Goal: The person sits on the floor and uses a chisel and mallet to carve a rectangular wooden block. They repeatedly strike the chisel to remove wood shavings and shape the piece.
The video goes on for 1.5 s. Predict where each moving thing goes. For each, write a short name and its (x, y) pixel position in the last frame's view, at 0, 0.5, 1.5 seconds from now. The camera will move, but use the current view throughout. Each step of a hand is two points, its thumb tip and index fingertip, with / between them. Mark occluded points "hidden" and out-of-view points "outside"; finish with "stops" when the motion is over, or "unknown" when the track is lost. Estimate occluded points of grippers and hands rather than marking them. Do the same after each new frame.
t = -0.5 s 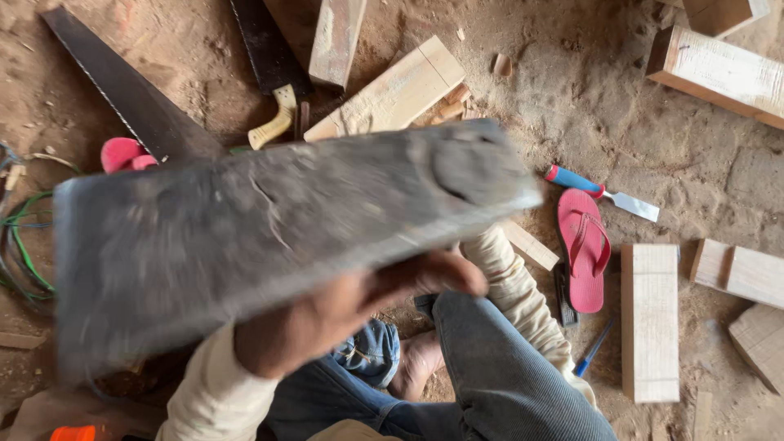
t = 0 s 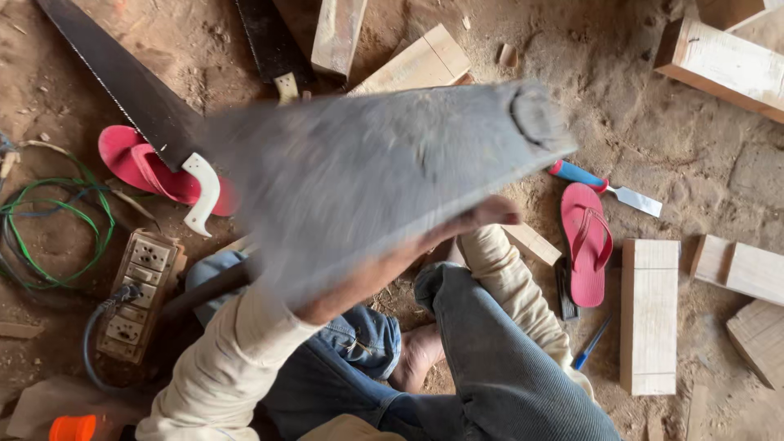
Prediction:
heavy grey metal-headed mallet: (380, 178) (378, 140) (247, 210)
left hand: (433, 220)/(412, 172) (443, 209)/(412, 147) (358, 227)/(334, 179)
right hand: (430, 189)/(437, 149) (451, 177)/(449, 111) (487, 70)/(496, 81)

